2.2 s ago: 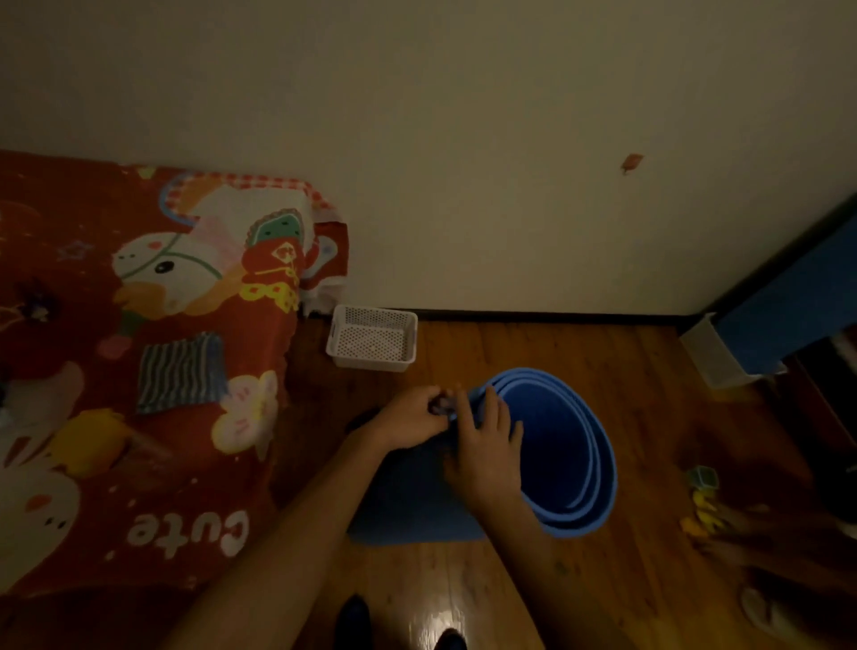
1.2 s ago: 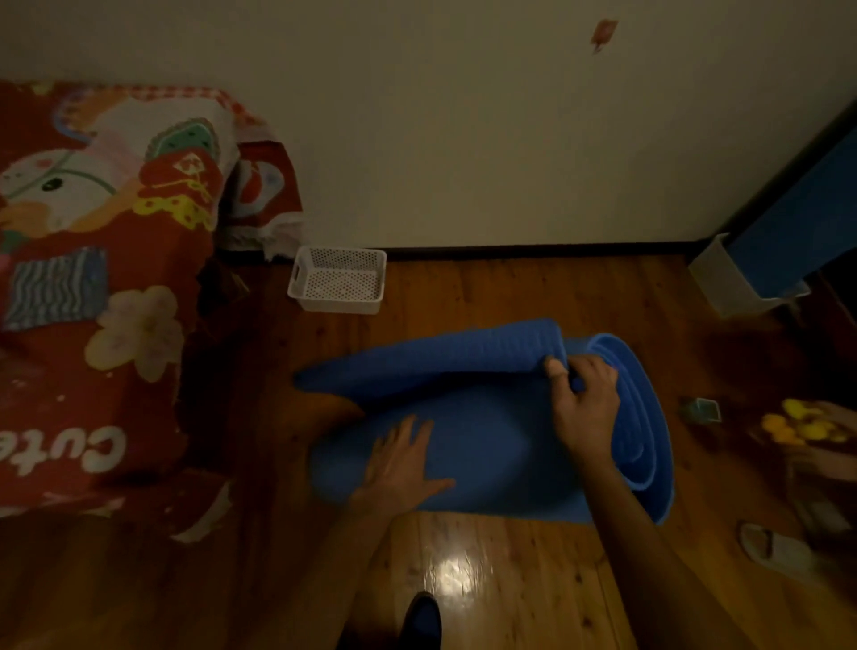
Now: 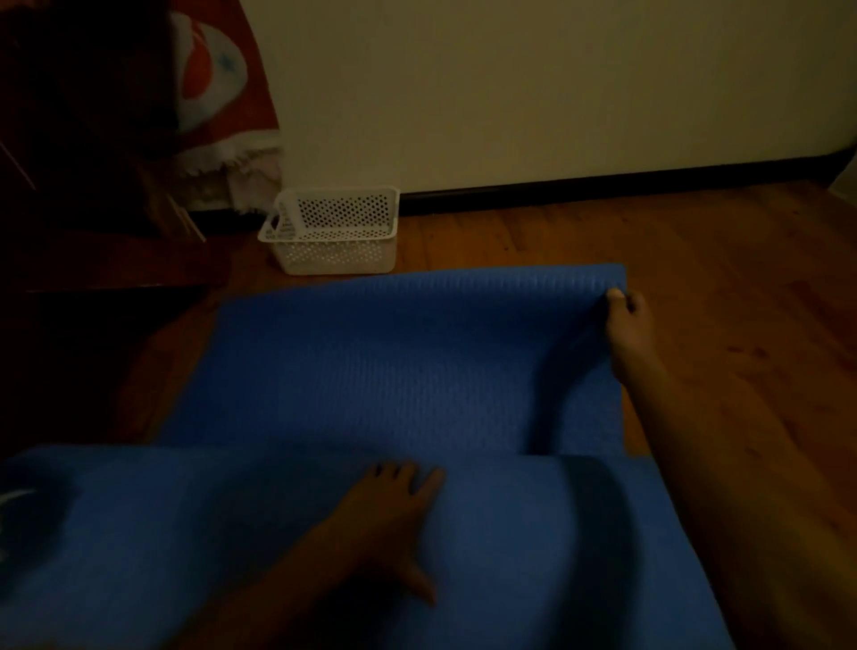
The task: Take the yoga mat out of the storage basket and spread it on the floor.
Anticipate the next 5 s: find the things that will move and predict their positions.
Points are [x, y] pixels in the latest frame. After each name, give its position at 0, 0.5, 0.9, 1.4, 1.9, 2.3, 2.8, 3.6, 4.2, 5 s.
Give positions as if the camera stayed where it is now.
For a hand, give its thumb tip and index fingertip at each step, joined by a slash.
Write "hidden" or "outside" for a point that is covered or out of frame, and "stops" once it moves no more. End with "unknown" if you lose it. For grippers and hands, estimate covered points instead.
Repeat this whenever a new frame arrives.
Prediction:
blue yoga mat: [388, 449] [384, 451] [397, 468] [405, 502] [388, 615] outside outside outside [341, 627] [310, 607]
left hand: [431, 595]/[437, 465] [459, 503]/[443, 454] [405, 481]/[392, 473] [414, 527]/[392, 499] outside/[398, 562] outside outside outside outside outside/[239, 641]
right hand: [613, 286]/[610, 291] [500, 416]/[509, 401] [513, 467]/[518, 462] [500, 508]/[513, 491] [513, 645]/[527, 553] outside outside outside outside outside/[384, 641]

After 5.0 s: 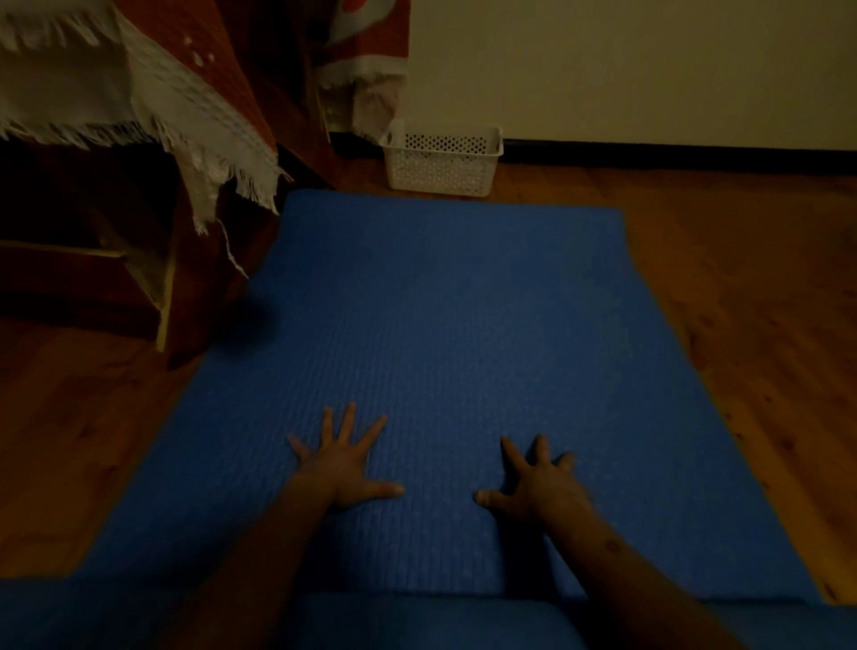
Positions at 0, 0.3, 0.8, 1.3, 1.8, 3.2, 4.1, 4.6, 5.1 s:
blue yoga mat: [449, 389] [449, 386] [463, 462] [494, 577] outside hidden hidden hidden hidden
left hand: [403, 492]/[378, 415] [404, 489]/[378, 413] [417, 522]/[385, 475] outside/[405, 633] outside unknown
right hand: [475, 497]/[507, 436] [475, 496]/[507, 436] [499, 549]/[517, 498] outside/[557, 631] outside unknown

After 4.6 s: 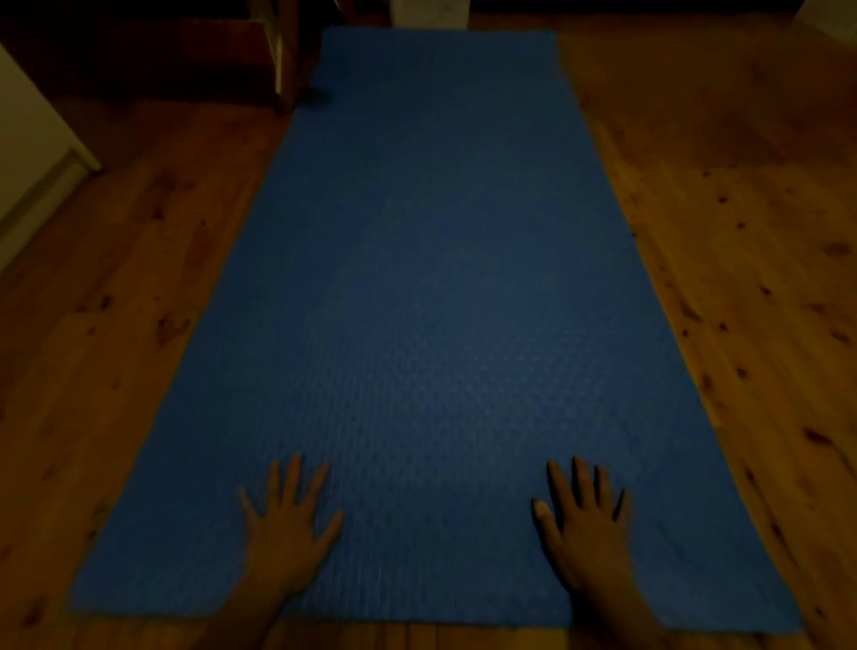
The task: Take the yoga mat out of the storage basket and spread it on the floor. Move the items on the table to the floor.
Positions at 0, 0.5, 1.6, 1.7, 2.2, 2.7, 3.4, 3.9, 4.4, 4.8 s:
left hand: [339, 509]/[313, 470] [393, 557]/[389, 496] [286, 516]/[244, 473] [287, 517]/[244, 473] [343, 429]/[304, 388] [305, 86]/[274, 57] unknown
right hand: [542, 501]/[559, 461] [459, 542]/[462, 497] [559, 493]/[582, 457] [560, 492]/[581, 456] [519, 416]/[537, 391] [536, 60]/[571, 58] unknown

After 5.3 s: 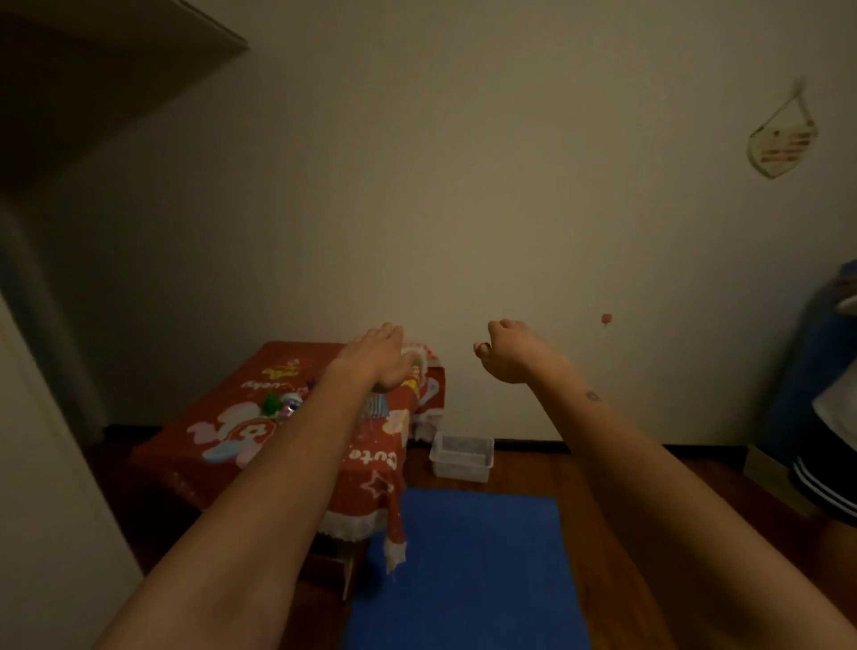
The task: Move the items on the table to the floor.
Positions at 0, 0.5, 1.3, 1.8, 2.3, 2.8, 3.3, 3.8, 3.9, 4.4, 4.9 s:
clear bottle with yellow cap: [360, 404] [360, 404] [360, 404] [360, 404] [360, 399] [346, 391] [347, 394] [361, 348] [367, 338] [435, 293] [516, 305]
blue and white striped cloth: [376, 405] [376, 405] [376, 405] [376, 405] [376, 405] [369, 403] [368, 388] [381, 319] [390, 306] [465, 272] [552, 284]
left hand: [414, 351]/[396, 325] [417, 304]/[401, 289] [380, 301]/[363, 295] [373, 360]/[350, 355] [362, 388]/[356, 391] [350, 385]/[344, 387] [356, 390]/[341, 387] [362, 357]/[357, 339] [369, 343]/[367, 322] [437, 294]/[437, 283] [520, 304]/[521, 297]
right hand: [477, 343]/[493, 331] [459, 296]/[469, 292] [401, 296]/[407, 293] [386, 343]/[385, 340] [378, 390]/[375, 385] [367, 413]/[363, 402] [372, 390]/[368, 388] [384, 321]/[383, 321] [392, 308]/[392, 308] [466, 275]/[468, 274] [554, 287]/[559, 287]

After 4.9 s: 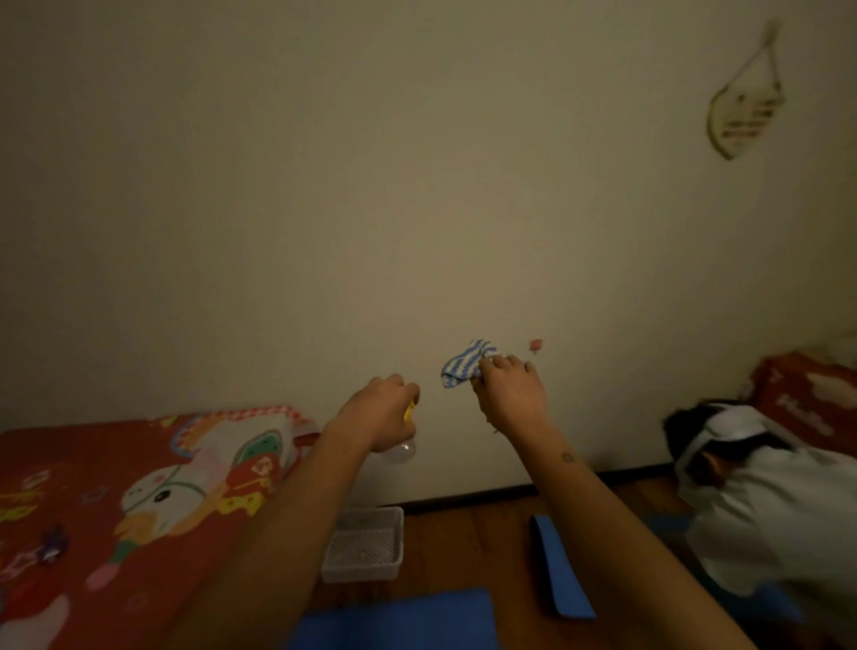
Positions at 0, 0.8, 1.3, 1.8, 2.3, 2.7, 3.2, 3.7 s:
clear bottle with yellow cap: [400, 436] [528, 508] [557, 643] outside outside outside stops
blue and white striped cloth: [471, 362] [585, 461] [602, 631] outside outside outside stops
left hand: [410, 423]/[412, 400] [539, 505]/[538, 480] [564, 644]/[563, 620] outside outside outside outside outside
right hand: [476, 378]/[484, 371] [589, 480]/[600, 470] [601, 648]/[612, 637] outside outside outside outside outside

